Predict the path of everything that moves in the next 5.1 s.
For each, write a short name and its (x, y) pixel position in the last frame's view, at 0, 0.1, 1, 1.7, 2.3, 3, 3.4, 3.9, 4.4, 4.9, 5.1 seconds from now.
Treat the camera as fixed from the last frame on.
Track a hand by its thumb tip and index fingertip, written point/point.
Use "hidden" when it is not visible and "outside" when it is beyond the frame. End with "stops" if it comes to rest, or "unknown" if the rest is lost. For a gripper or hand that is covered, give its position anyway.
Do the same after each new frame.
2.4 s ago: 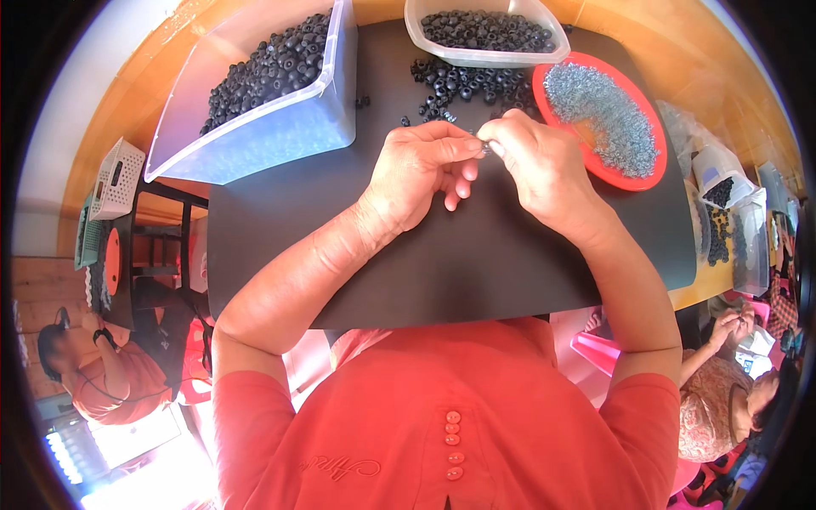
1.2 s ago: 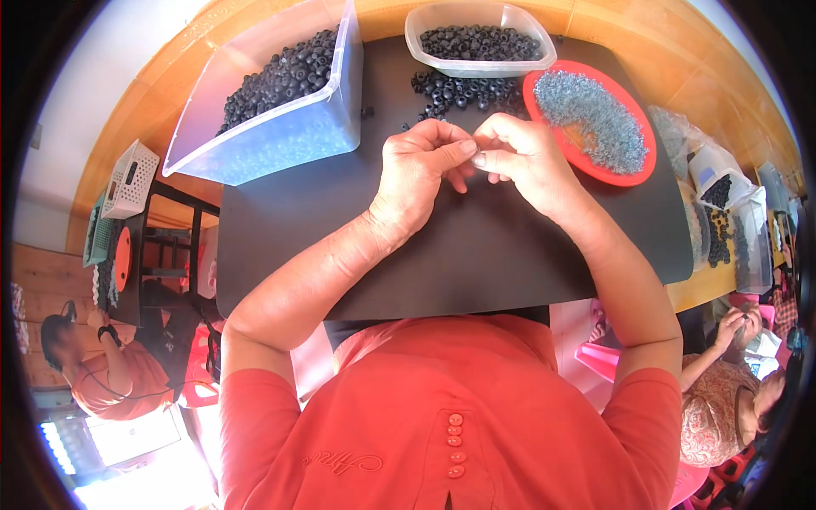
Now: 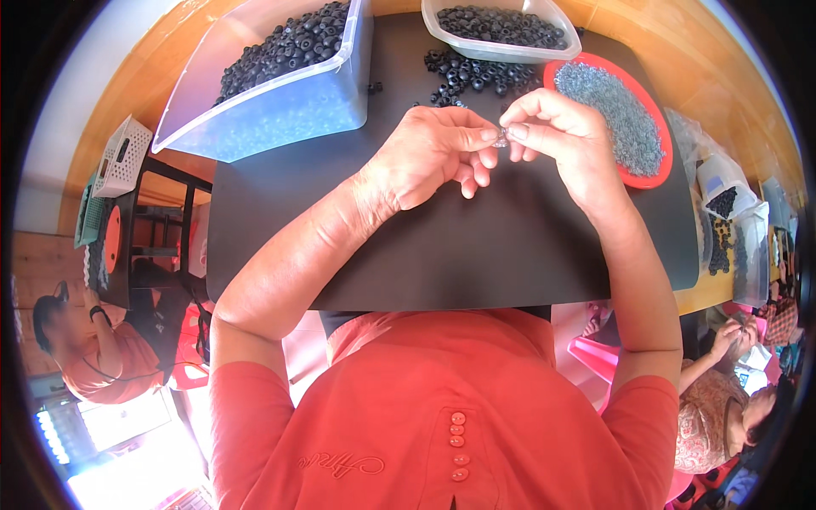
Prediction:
small metal spring: (501, 138) (505, 137) (502, 138) (504, 131) (499, 139) (506, 160) (506, 160) (506, 160) (480, 130) (493, 190) (493, 190)
left hand: (493, 127)/(497, 141) (496, 130)/(499, 141) (491, 127)/(495, 142) (498, 134)/(499, 126) (492, 121)/(497, 143) (451, 97)/(456, 105) (442, 98)/(445, 103) (445, 99)/(447, 105) (440, 124)/(441, 126) stops
right hand: (515, 128)/(508, 127) (517, 127)/(510, 126) (518, 132)/(515, 115) (519, 127)/(520, 111) (520, 131)/(520, 116) (550, 111)/(557, 90) (530, 156)/(524, 140) (545, 128)/(526, 114) (512, 127)/(501, 121) (487, 110)/(477, 101) (512, 147)/(506, 133)

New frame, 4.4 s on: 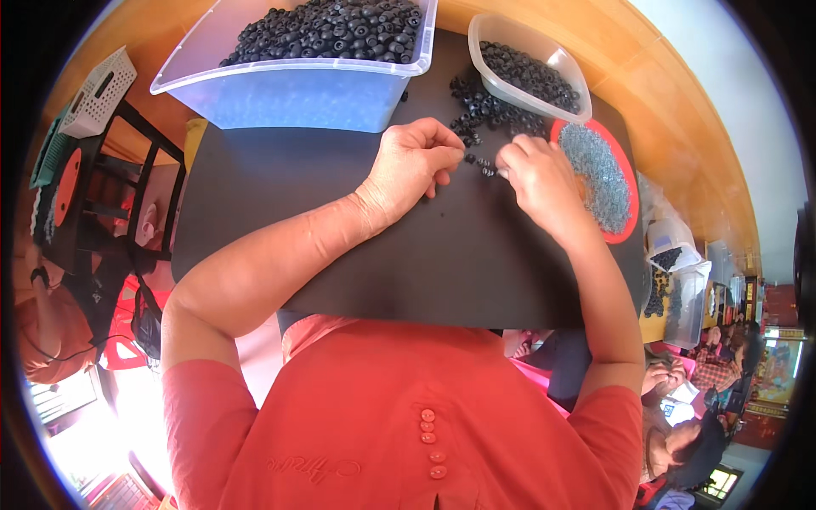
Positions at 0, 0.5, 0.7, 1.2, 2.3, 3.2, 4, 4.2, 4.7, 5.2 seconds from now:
small metal spring: (501, 172) (507, 230) (507, 230) hidden hidden hidden (529, 165) (512, 165) (513, 171) (514, 177)
black plastic cap: hidden hidden hidden hidden hidden hidden (489, 150) (488, 152) (493, 159) (496, 167)
left hand: (458, 153)/(457, 154) (460, 152)/(459, 153) (456, 150)/(456, 152) (446, 140)/(446, 140) (474, 124)/(481, 117) (489, 134)/(485, 123) (485, 142)/(498, 152) (477, 141)/(491, 150) (479, 151)/(491, 153) (485, 159)/(501, 161)
right hand: (514, 170)/(507, 162) (496, 148)/(490, 138) (515, 190)/(515, 177) (529, 253)/(530, 233) (553, 160)/(549, 157) (585, 162)/(576, 161) (524, 159)/(519, 145) (511, 161)/(507, 146) (513, 162)/(508, 144) (519, 171)/(514, 153)

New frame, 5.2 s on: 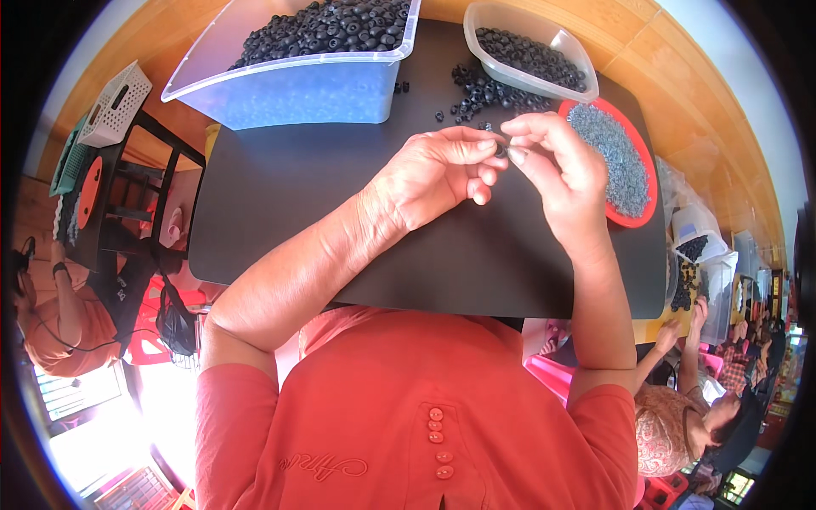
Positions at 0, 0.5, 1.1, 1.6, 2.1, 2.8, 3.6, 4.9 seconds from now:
small metal spring: (505, 149) (508, 154) (565, 122) (555, 131) (513, 152) (492, 161) hidden hidden
black plastic cap: (500, 149) (493, 158) (485, 168) (472, 153) (486, 158) (489, 163) (488, 164) (525, 227)
left hand: (485, 140)/(503, 142) (490, 139)/(497, 150) (459, 127)/(458, 133) (468, 162)/(467, 145) (474, 138)/(483, 153) (473, 147)/(488, 159) (476, 157)/(491, 161) (521, 222)/(523, 225)
right hand: (519, 149)/(512, 131) (527, 149)/(522, 129) (578, 124)/(573, 108) (573, 131)/(570, 115) (529, 148)/(524, 132) (509, 156)/(504, 140) (502, 156)/(499, 147) (455, 115)/(447, 114)

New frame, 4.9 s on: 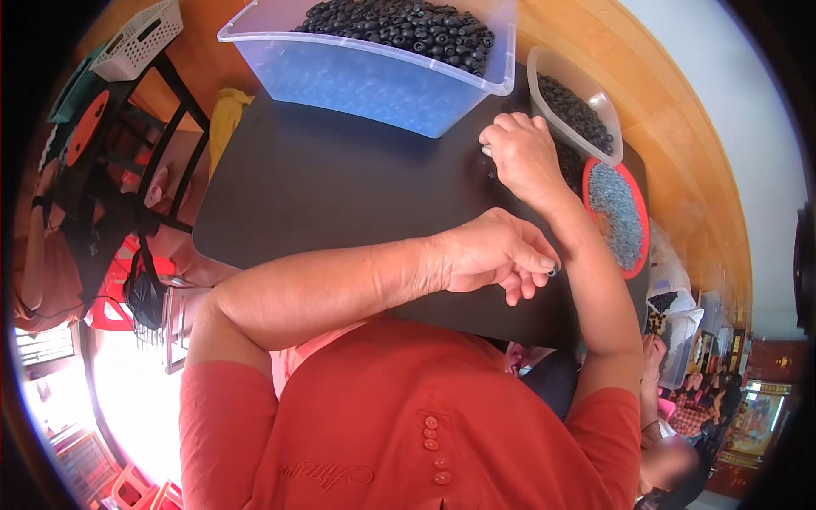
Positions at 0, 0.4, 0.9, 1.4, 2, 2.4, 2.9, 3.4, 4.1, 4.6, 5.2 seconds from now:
black plastic cap: (553, 269) (558, 230) (541, 187) (540, 185) (534, 185) (527, 178) (531, 187) (527, 184) (528, 189) stops
small black plastic insert: hidden hidden (547, 172) (547, 179) (536, 179) (527, 175) (530, 185) hidden hidden (533, 180) hidden
left hand: (551, 264)/(549, 266) (550, 218)/(558, 227) (529, 178)/(539, 185) (526, 175)/(534, 181) (522, 177)/(527, 181) (515, 171)/(523, 174) (514, 176)/(522, 178) (509, 170)/(523, 176) (515, 177)/(524, 183) stops
right hand: (497, 148)/(490, 145) (504, 146)/(500, 136) (553, 175)/(549, 167) (553, 184)/(551, 172) (545, 187)/(544, 174) (521, 194)/(539, 170) (524, 200)/(541, 177) (536, 190)/(536, 175) (540, 185)/(532, 176) stops

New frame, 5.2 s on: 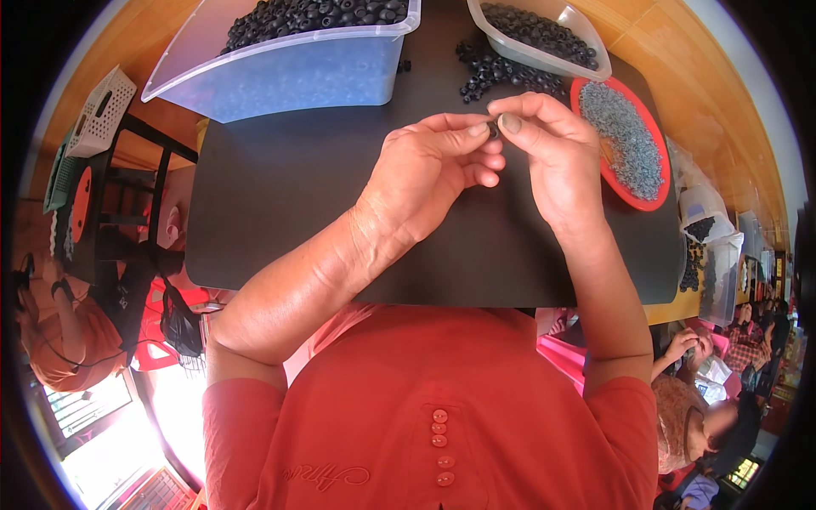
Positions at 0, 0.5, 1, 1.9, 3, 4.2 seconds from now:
left hand: (478, 122)/(490, 126) (475, 122)/(487, 125) (471, 122)/(482, 124) (469, 120)/(481, 119) (523, 215)/(518, 227) (478, 120)/(481, 114)
right hand: (510, 119)/(498, 108) (505, 117)/(496, 112) (500, 121)/(491, 113) (490, 133)/(499, 111) outside (502, 134)/(503, 112)

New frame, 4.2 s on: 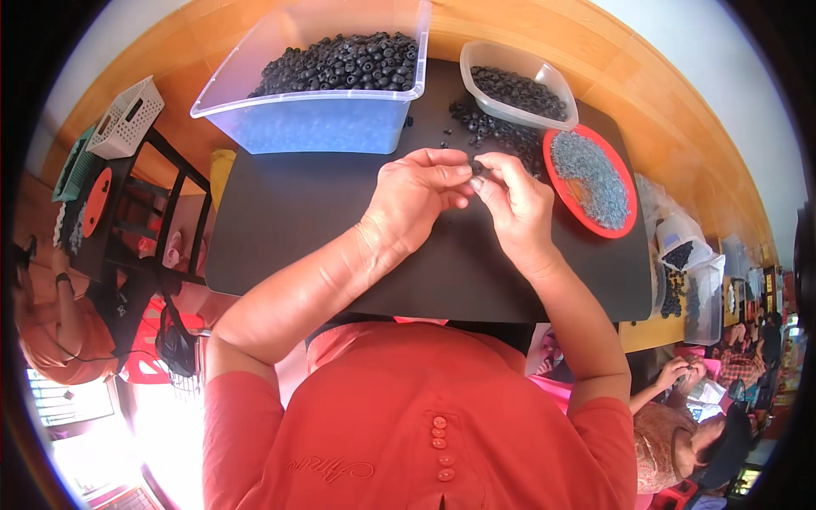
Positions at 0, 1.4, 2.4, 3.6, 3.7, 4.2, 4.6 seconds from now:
black plastic cap: (477, 167) (480, 176) (476, 182) (464, 184) (464, 187) (468, 193) (474, 195)
left hand: (464, 168)/(466, 163) (466, 167)/(478, 163) (461, 168)/(470, 176) (456, 178)/(463, 180) (459, 182)/(463, 184) (463, 188)/(466, 188) (467, 187)/(469, 190)
right hand: (483, 179)/(483, 161) (497, 180)/(493, 178) (488, 185)/(482, 182) (471, 189)/(476, 186) (493, 187)/(498, 185) (578, 196)/(574, 192) (572, 195)/(575, 195)

